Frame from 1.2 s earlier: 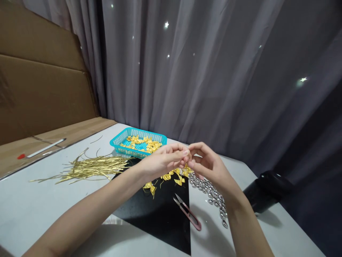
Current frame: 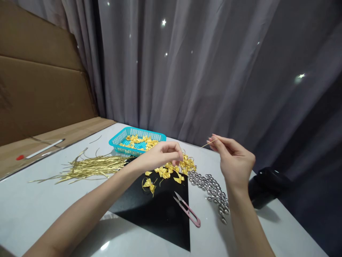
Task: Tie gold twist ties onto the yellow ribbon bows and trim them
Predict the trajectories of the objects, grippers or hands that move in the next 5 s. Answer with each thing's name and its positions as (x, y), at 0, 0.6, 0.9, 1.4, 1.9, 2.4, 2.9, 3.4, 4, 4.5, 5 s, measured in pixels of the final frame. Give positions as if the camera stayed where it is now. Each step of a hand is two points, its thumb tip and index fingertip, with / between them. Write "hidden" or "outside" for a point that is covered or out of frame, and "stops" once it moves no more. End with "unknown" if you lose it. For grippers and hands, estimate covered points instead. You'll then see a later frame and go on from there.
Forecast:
thin gold cord with needle: (209, 143) (229, 149) (230, 151) (226, 149) (224, 148) (225, 149) (215, 151) (166, 201) (159, 213) (158, 215) (154, 220)
yellow ribbon bow: (148, 173) (148, 173) (149, 173) (145, 175) (145, 175) (145, 175) (147, 175) (151, 207) (150, 207) (150, 204) (151, 203)
left hand: (182, 157)/(181, 161) (157, 161)/(154, 160) (151, 170)/(149, 168) (152, 155)/(153, 156) (146, 152)/(144, 149) (166, 167)/(166, 169) (149, 175)/(147, 173) (152, 204)/(152, 203) (151, 211)/(153, 204) (150, 209)/(153, 201) (149, 206)/(153, 200)
right hand: (214, 137)/(213, 135) (233, 133)/(232, 130) (229, 133)/(229, 131) (225, 135)/(225, 133) (223, 135)/(223, 133) (223, 134)/(224, 132) (211, 139)/(212, 136) (168, 178)/(171, 176) (158, 203)/(156, 204) (160, 206)/(156, 207) (158, 211)/(154, 215)

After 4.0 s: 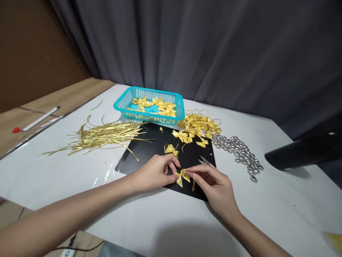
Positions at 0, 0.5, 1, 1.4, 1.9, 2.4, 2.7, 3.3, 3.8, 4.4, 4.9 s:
thin gold cord with needle: (193, 182) (191, 182) (186, 186) (186, 185) (188, 188) (187, 190) (187, 189) (184, 179) (184, 177) (184, 176) (187, 188)
yellow ribbon bow: (182, 176) (180, 173) (180, 172) (180, 171) (180, 171) (180, 170) (180, 171) (180, 169) (180, 171) stops
left hand: (180, 177)/(180, 170) (178, 175)/(179, 167) (176, 172)/(179, 166) (175, 172)/(177, 167) (175, 170)/(174, 173) (175, 170)/(175, 173) (175, 170)/(174, 173) stops
right hand: (190, 172)/(188, 173) (190, 173)/(186, 174) (189, 177)/(185, 182) (188, 178)/(183, 181) (188, 177)/(183, 178) (187, 177)/(183, 179) (187, 176)/(183, 179) (186, 175)/(183, 179) (186, 178)/(182, 175) (189, 177)/(186, 182) (184, 180)/(185, 178)

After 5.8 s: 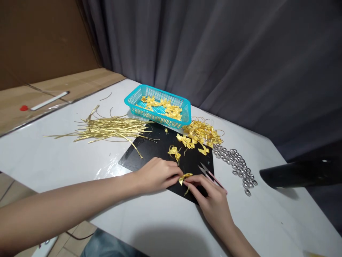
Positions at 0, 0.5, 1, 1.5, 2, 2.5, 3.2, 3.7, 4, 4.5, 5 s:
thin gold cord with needle: (186, 191) (189, 190) (184, 188) (184, 190) (196, 190) (208, 183) (219, 177) (218, 173) stops
yellow ribbon bow: (185, 178) (187, 179) (190, 180) (192, 189) (194, 201) (193, 198) (205, 176) stops
left hand: (179, 177)/(182, 178) (180, 180)/(184, 181) (183, 178)/(185, 178) (187, 184)/(187, 183) (185, 195)/(191, 198) (181, 192)/(187, 198) (178, 184)/(184, 187) (178, 184)/(183, 189) stops
right hand: (188, 182)/(186, 184) (188, 180)/(190, 183) (198, 173)/(192, 173) (194, 181)/(193, 179) (202, 174)/(202, 175) (231, 163)/(230, 161) (228, 166)/(226, 163) (226, 162)/(223, 161) (226, 162)/(223, 161) (224, 160)/(219, 159) (223, 161)/(220, 158)

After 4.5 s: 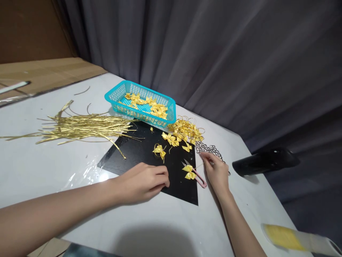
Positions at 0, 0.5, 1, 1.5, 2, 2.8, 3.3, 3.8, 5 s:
thin gold cord with needle: (198, 166) (199, 167) (199, 166) (197, 166) (196, 166) (198, 167) (207, 162) (200, 172) (188, 177)
yellow ribbon bow: (189, 171) (189, 171) (189, 171) (189, 171) (189, 171) (189, 172) (194, 166) (182, 177) (172, 184)
small silver bell: hidden hidden hidden hidden hidden (204, 160) (214, 165) hidden hidden
left hand: (162, 183)/(166, 187) (162, 183)/(166, 187) (162, 183)/(166, 187) (162, 184)/(166, 188) (164, 180)/(169, 184) (163, 180)/(167, 183) (163, 181)/(167, 184) (172, 189)/(179, 172) (173, 187)/(180, 177)
right hand: (204, 156)/(200, 155) (203, 157)/(201, 154) (204, 158)/(202, 156) (198, 156)/(201, 158) (204, 156)/(202, 151) (206, 153)/(201, 152) (225, 153)/(218, 150) (231, 166)/(222, 162) (205, 175)/(202, 173)

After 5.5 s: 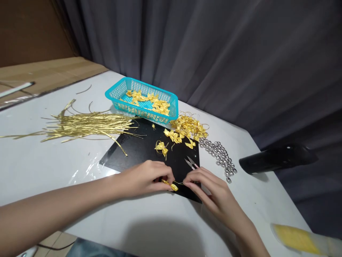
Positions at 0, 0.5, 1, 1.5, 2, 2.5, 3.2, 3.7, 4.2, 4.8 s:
thin gold cord with needle: (180, 183) (173, 184) (173, 185) (171, 184) (173, 185) (172, 186) (171, 183) (170, 183) hidden hidden
yellow ribbon bow: (172, 186) (170, 188) (170, 188) (171, 188) (170, 188) (170, 188) (170, 188) (169, 188) (171, 179) (174, 175)
left hand: (173, 190)/(171, 188) (165, 186)/(169, 190) (165, 184)/(169, 187) (167, 182)/(168, 185) (167, 181)/(168, 183) (168, 181)/(168, 183) (167, 181)/(167, 183) (167, 181)/(168, 183) (171, 178)/(174, 168) (173, 179)/(172, 162)
right hand: (189, 184)/(185, 187) (179, 185)/(174, 188) (178, 184)/(173, 187) (177, 184)/(171, 189) (179, 184)/(174, 187) (178, 184)/(172, 189) (174, 182)/(173, 186) (174, 182)/(173, 186) (176, 177)/(175, 181) (177, 175)/(176, 179)

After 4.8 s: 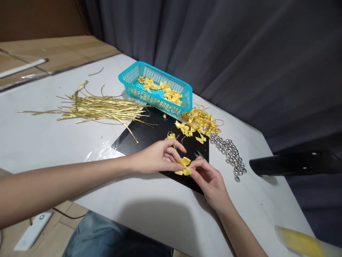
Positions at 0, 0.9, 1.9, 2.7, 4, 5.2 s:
left hand: (186, 171)/(185, 154) (187, 175)/(185, 158) (187, 177)/(184, 160) (187, 169)/(182, 156) (184, 179)/(185, 168) (184, 170)/(179, 164)
right hand: (190, 167)/(188, 171) (191, 170)/(190, 175) (191, 173)/(189, 175) (189, 170)/(185, 167) (187, 177)/(183, 178) (228, 183)/(225, 190)

